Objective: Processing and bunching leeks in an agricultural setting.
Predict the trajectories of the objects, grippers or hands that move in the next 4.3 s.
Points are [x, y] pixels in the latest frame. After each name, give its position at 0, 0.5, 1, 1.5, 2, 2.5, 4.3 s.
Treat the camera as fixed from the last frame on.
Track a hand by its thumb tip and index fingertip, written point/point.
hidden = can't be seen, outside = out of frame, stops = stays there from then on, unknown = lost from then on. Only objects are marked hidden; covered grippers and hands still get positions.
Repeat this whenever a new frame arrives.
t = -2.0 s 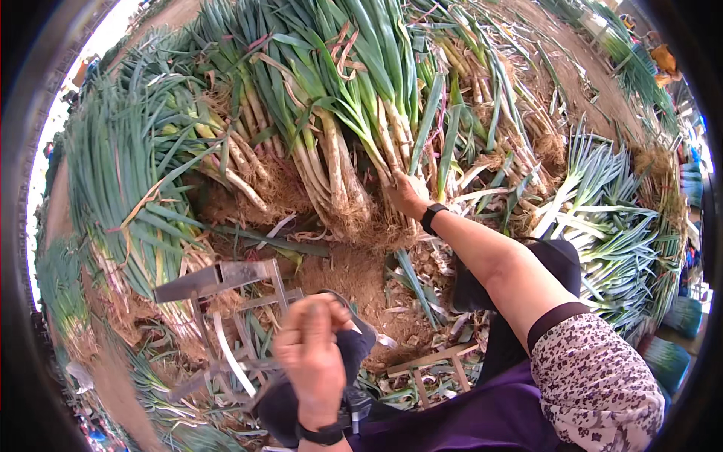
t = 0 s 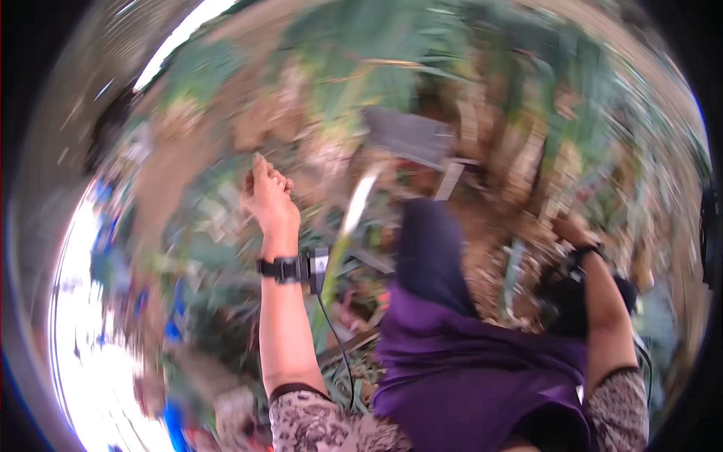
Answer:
long leek with roots: [566, 157] [566, 157] [566, 157] [566, 157] [566, 157] [566, 157] [573, 209]
small wooden folding stool: [484, 336] [484, 336] [484, 336] [483, 343] [440, 363] [467, 332] hidden
left hand: [251, 167]/[254, 174] [555, 242]/[551, 244] [545, 230]/[546, 230] [493, 383]/[491, 383] [466, 376]/[462, 379] [487, 344]/[480, 343] [567, 216]/[566, 216]
right hand: [542, 221]/[546, 228] [533, 228]/[539, 234] [543, 240]/[545, 238] [582, 224]/[578, 230] [613, 215]/[604, 224] [584, 207]/[582, 218] [565, 217]/[560, 230]

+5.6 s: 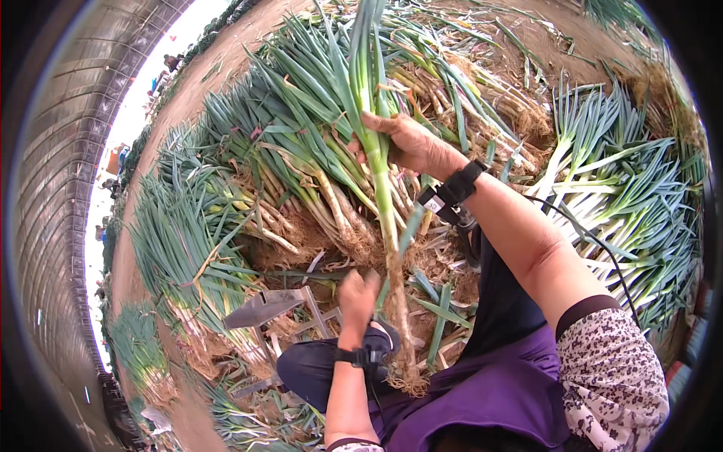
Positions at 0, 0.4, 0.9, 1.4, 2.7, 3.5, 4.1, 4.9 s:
long leek with roots: [383, 192] [369, 209] [345, 217] [379, 152] [408, 175] [380, 217] [377, 212] [396, 188]
left hand: [376, 280]/[360, 273] [337, 179]/[348, 180] [325, 197]/[340, 192] [369, 145]/[377, 141] [362, 271]/[368, 268] [375, 234]/[380, 231] [424, 301]/[424, 302] [414, 244]/[412, 245]
right hand: [367, 112]/[358, 129] [352, 179]/[353, 199] [398, 262]/[401, 261] [367, 124]/[369, 124] [403, 147]/[402, 140] [363, 200]/[358, 196] [354, 198]/[345, 189] [370, 167]/[381, 149]

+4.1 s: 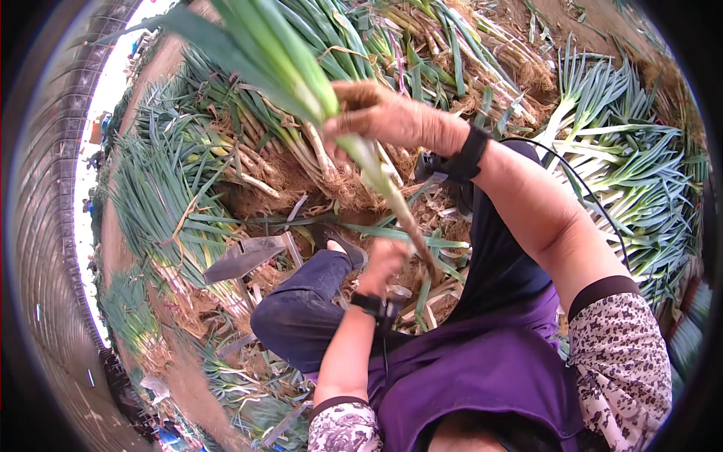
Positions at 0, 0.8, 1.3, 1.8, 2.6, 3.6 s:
long leek with roots: [355, 147] [377, 121] [392, 104] [404, 117] [426, 114] [400, 152]
left hand: [409, 249]/[409, 251] [399, 185]/[396, 186] [409, 187]/[392, 172] [400, 161]/[404, 161] [415, 178]/[415, 175] [435, 223]/[437, 224]
right hand: [326, 129]/[316, 120] [349, 98]/[362, 79] [371, 66]/[365, 58] [382, 54]/[368, 59] [420, 23]/[387, 50] [370, 50]/[347, 98]

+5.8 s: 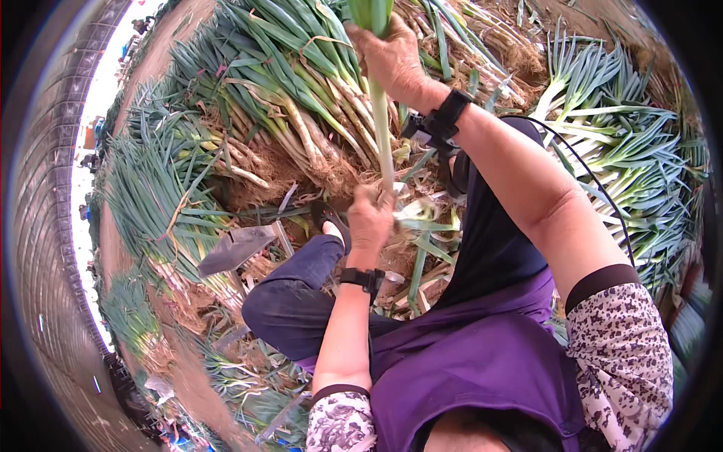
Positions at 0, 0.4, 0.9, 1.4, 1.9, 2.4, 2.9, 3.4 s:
long leek with roots: [380, 107] [425, 99] [444, 103] [443, 103] [481, 98] [430, 62] [346, 114] [154, 304]
left hand: [374, 191]/[371, 195] [397, 250]/[385, 236] [414, 209]/[427, 210] [397, 255]/[408, 254] [384, 306]/[401, 326] [352, 287]/[319, 290] [270, 156]/[283, 147] [135, 312]/[140, 294]
right hand: [346, 32]/[357, 29] outside [432, 7]/[432, 16] outside [499, 11]/[490, 5] [479, 22]/[469, 18] [420, 48]/[413, 49] [402, 77]/[395, 83]

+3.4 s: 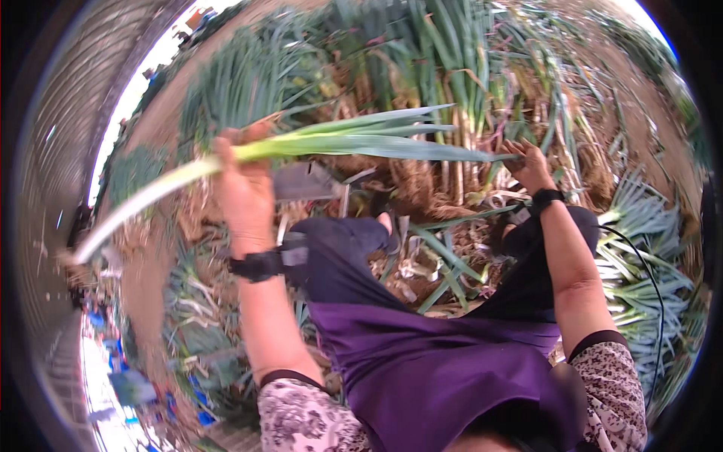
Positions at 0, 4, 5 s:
long leek with roots: hidden [506, 133] [495, 122]
left hand: [218, 143]/[235, 135] [467, 230]/[465, 228] [496, 115]/[489, 115]
right hand: [521, 141]/[513, 142] [518, 85]/[511, 94] [496, 81]/[494, 81]

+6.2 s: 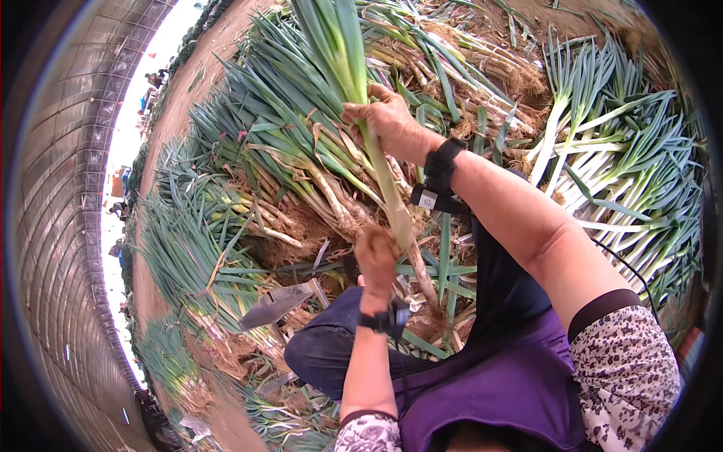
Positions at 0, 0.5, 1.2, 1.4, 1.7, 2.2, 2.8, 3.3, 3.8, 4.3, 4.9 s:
long leek with roots: [375, 153] [360, 180] [357, 194] [359, 177] [367, 177] [392, 154] [393, 163] [282, 252] [272, 381] [290, 426] [307, 434]
left hand: [380, 235]/[390, 238] [378, 225]/[361, 222] [378, 232]/[373, 233] [396, 298]/[398, 300] [403, 245]/[383, 232] [402, 225]/[413, 236] [405, 258]/[403, 246] [266, 225]/[268, 224] [238, 389]/[265, 394] [260, 437]/[284, 435] outside
right hand: [345, 105]/[352, 99] [331, 148]/[330, 116] [326, 167]/[343, 142] [322, 148]/[339, 123] [332, 139]/[346, 118] [364, 80]/[362, 87] [363, 83]/[365, 90] [322, 233]/[328, 220] [338, 327]/[332, 313] [338, 373]/[338, 370] [361, 330]/[366, 323]

